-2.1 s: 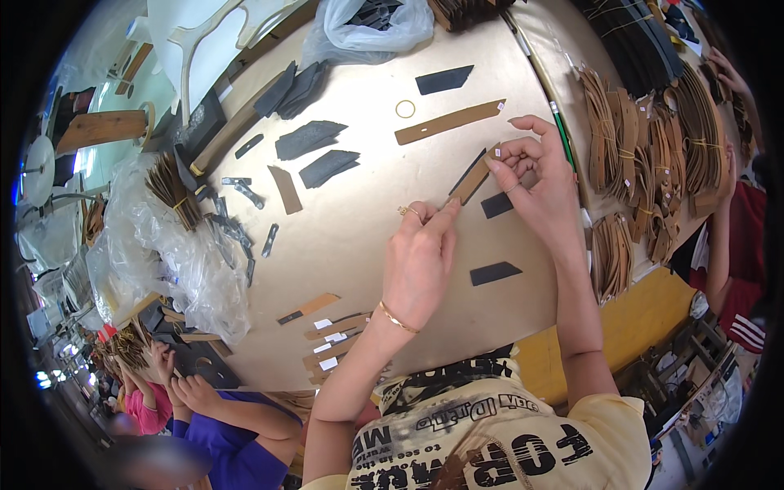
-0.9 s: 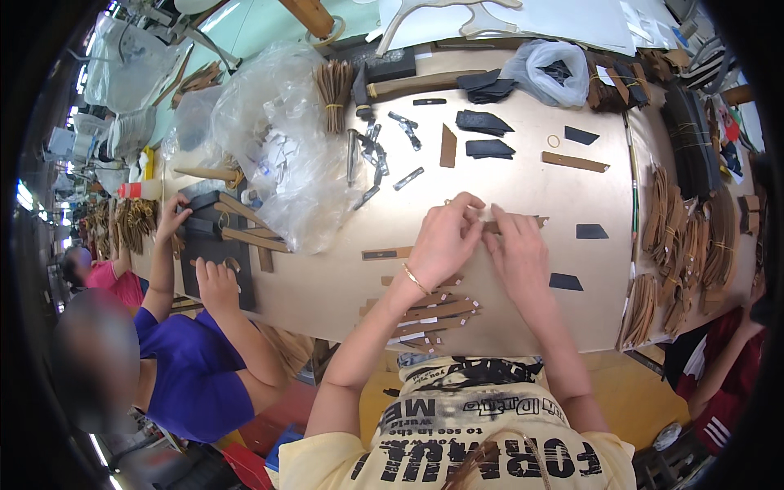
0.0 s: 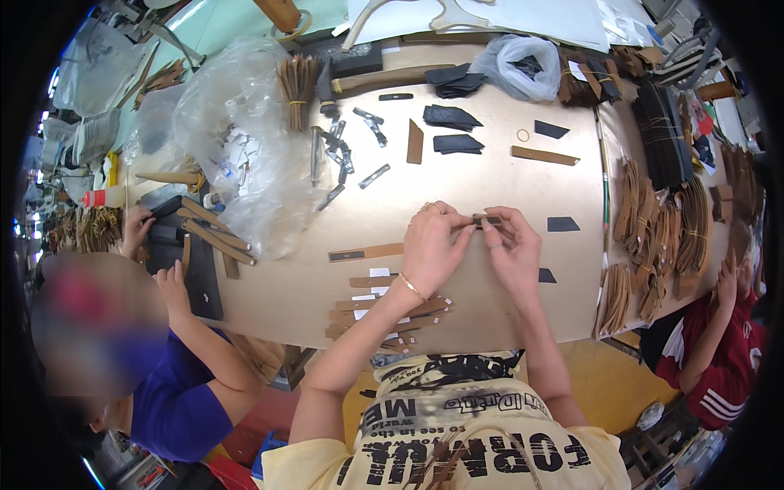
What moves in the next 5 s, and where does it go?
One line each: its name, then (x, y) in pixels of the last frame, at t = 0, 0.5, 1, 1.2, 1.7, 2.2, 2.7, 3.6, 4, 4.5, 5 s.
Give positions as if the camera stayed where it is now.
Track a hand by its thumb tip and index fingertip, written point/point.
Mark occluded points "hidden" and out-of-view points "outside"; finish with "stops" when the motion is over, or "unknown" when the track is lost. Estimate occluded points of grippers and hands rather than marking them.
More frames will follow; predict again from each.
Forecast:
brown leather strip: (486, 220) (496, 216) (492, 216) (488, 219) (485, 219) (482, 219) (475, 210) (467, 216) (476, 210) (382, 276) (382, 276)
brown leather strip: (366, 252) (366, 252) (366, 252) (366, 252) (366, 252) (366, 252) (366, 252) (366, 252) (366, 252) (366, 252) (434, 262)
black angled patch: (481, 220) (481, 220) (481, 220) (481, 220) (481, 220) (481, 220) hidden hidden (494, 202) hidden hidden
small white tab: hidden hidden hidden hidden (464, 214) (462, 218) (464, 217) (466, 221) (468, 222) (380, 272) (380, 272)
left hand: (469, 227)/(467, 224) (473, 221)/(466, 220) (242, 154)/(234, 151) (233, 153)/(227, 157) (467, 214)/(460, 214) (460, 224)/(450, 214) (468, 226)/(448, 210) (442, 241)/(455, 218) (306, 231)/(305, 211) (227, 203)/(224, 191) (414, 248)/(419, 229)
right hand: (489, 226)/(488, 212) (497, 218)/(497, 209) (493, 219)/(495, 207) (490, 221)/(492, 210) (488, 222)/(489, 210) (486, 223)/(486, 210) (482, 223)/(485, 203) (471, 244)/(467, 217) (486, 227)/(488, 212) (395, 263)/(399, 241) (448, 280)/(449, 278)

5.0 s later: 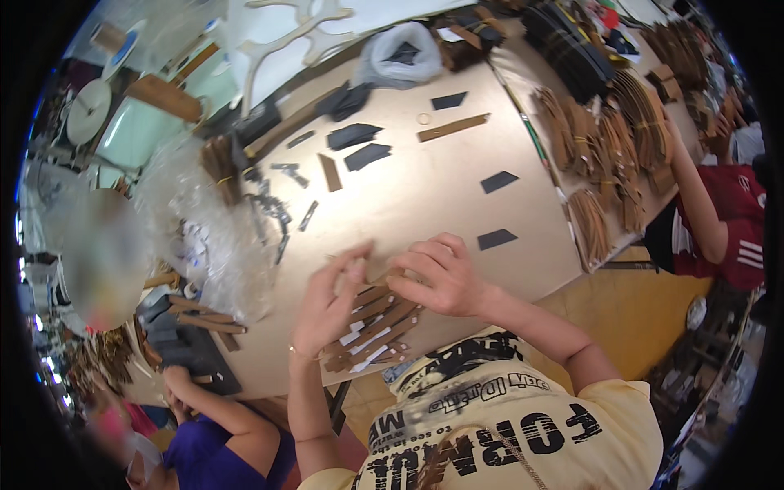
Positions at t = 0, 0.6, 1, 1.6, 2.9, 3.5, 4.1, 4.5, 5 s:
brown leather strip: (382, 269) (460, 248) (485, 240) (399, 221) (385, 237) (487, 280) (474, 265) stops
black angled patch: (448, 100) (448, 100) (448, 100) (448, 100) (456, 122) (478, 248) stops
black angled patch: (499, 181) (499, 181) (499, 181) (486, 187) (458, 192) stops
left hand: (361, 264)/(361, 246) (388, 219)/(409, 184) (463, 261)/(462, 258) (392, 240)/(392, 237) (376, 260)/(377, 249) (476, 293)/(481, 276) (450, 287)/(454, 277) (451, 287)/(462, 271) (453, 289)/(464, 271)
right hand: (405, 280)/(404, 278) (494, 252)/(488, 256) (495, 245)/(491, 247) (461, 238)/(474, 194) (468, 135)/(475, 130) (501, 277)/(494, 244) (482, 262)/(483, 230) (482, 257)/(488, 224) (482, 257)/(488, 222)

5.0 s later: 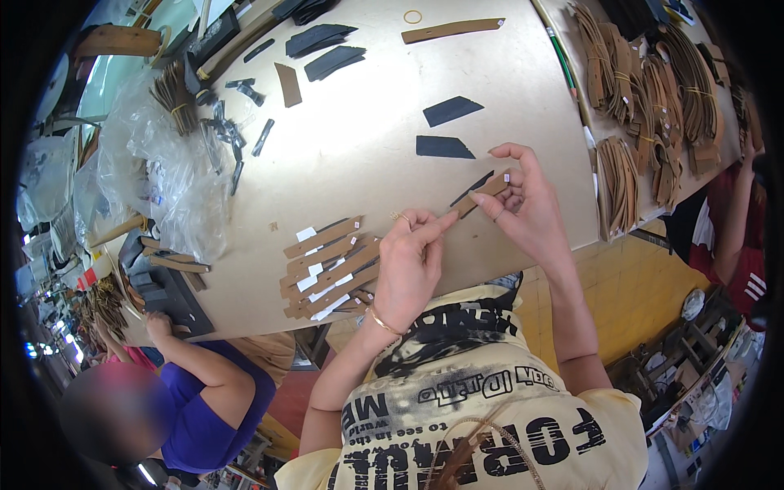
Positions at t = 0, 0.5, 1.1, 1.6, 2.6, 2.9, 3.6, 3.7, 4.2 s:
brown leather strip: (467, 203) (466, 204) (467, 201) (468, 200) (449, 197) (458, 195) (481, 191) stops
left hand: (438, 234)/(453, 212) (436, 237)/(452, 211) (437, 239)/(455, 211) (438, 238)/(455, 211) (423, 211)/(426, 197) (449, 210)/(444, 188) (455, 204)/(454, 202) stops
right hand: (478, 197)/(491, 154) (478, 196)/(493, 154) (492, 186)/(509, 146) (498, 179)/(514, 150) (466, 228)/(456, 191) (453, 220)/(463, 192) (482, 203)/(475, 205) stops

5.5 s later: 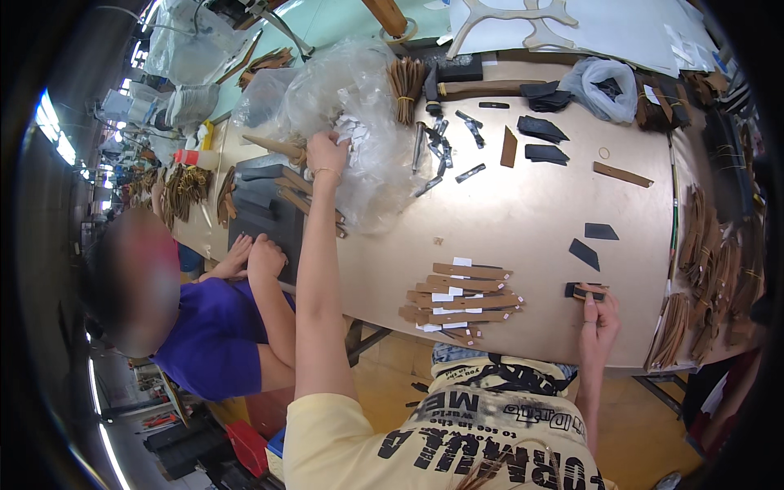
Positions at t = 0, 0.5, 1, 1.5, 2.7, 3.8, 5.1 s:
brown leather strip: (588, 290) (585, 290) (583, 291) (567, 290) (460, 271) (470, 254) hidden
black angled patch: (577, 290) (577, 290) (577, 290) (588, 282) (476, 266) hidden hidden
small white tab: hidden (348, 135) (560, 288) (564, 283) (463, 261) hidden hidden
left hand: (346, 140)/(336, 140) (351, 148)/(351, 145) (556, 287)/(552, 292) (546, 291)/(551, 286) (417, 285)/(422, 270) (468, 267)/(475, 247) (475, 292)/(473, 269)
right hand: (589, 300)/(585, 317) (583, 301)/(578, 311) (583, 299)/(578, 310) (562, 312)/(567, 294) (495, 266)/(505, 249) (494, 263)/(499, 246) (494, 263)/(488, 253)

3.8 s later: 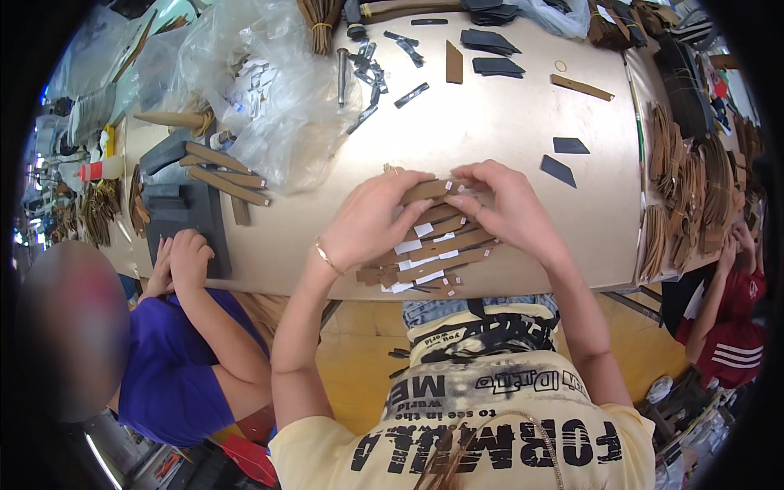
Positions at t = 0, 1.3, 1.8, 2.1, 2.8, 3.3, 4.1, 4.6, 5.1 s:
bunch of brown leather strips with white tabs: (424, 245) (440, 241) (432, 230) (393, 195) (440, 247) (435, 250) (434, 249) (423, 202) (372, 193)
left hand: (428, 207)/(431, 182) (440, 234)/(432, 208) (430, 212)/(423, 195) (376, 170)/(422, 189) (464, 257)/(444, 229) (463, 261)/(451, 219) (459, 260)/(460, 222) (435, 211)/(425, 189) (352, 156)/(388, 151)
right hand: (458, 197)/(458, 176) (458, 196)/(447, 186) (469, 183)/(449, 183) (493, 208)/(485, 195) (510, 232)/(507, 213) (495, 231)/(492, 218) (478, 234)/(475, 217) (480, 218)/(470, 193) (450, 233)/(448, 208)

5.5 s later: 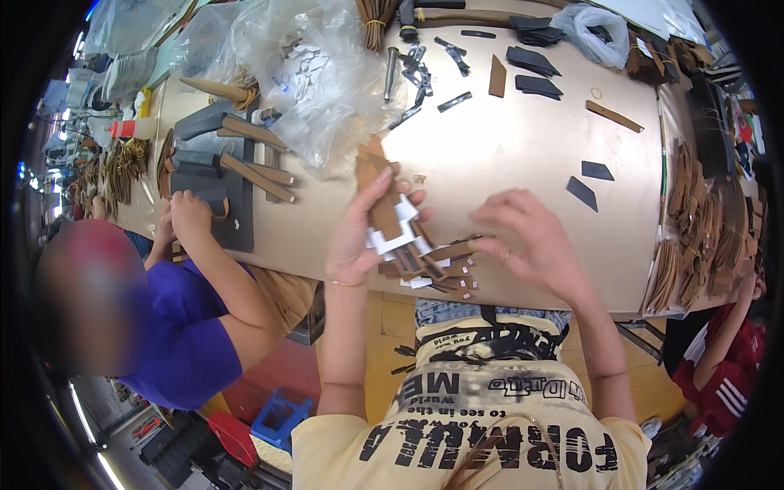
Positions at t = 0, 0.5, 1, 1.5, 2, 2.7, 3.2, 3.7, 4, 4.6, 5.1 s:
bunch of brown leather strips with white tabs: (391, 212) (347, 213) (329, 215) (326, 219) (362, 209) (462, 193) (517, 252) (487, 200) (479, 204) (490, 191) (489, 173)
left hand: (378, 175)/(394, 167) (341, 183)/(357, 173) (319, 187)/(337, 176) (322, 196)/(338, 182) (369, 196)/(379, 183) (478, 216)/(468, 189) (523, 258)/(523, 228) (460, 172)/(517, 178) (448, 174)/(508, 177) (457, 155)/(504, 160) (479, 159)/(503, 164)
right hand: (482, 246)/(478, 219) (474, 258)/(463, 242) (466, 258)/(471, 245) (439, 291)/(443, 257) (439, 286)/(450, 267) (492, 287)/(492, 269) (525, 208)/(527, 257) (629, 399)/(662, 381) unknown

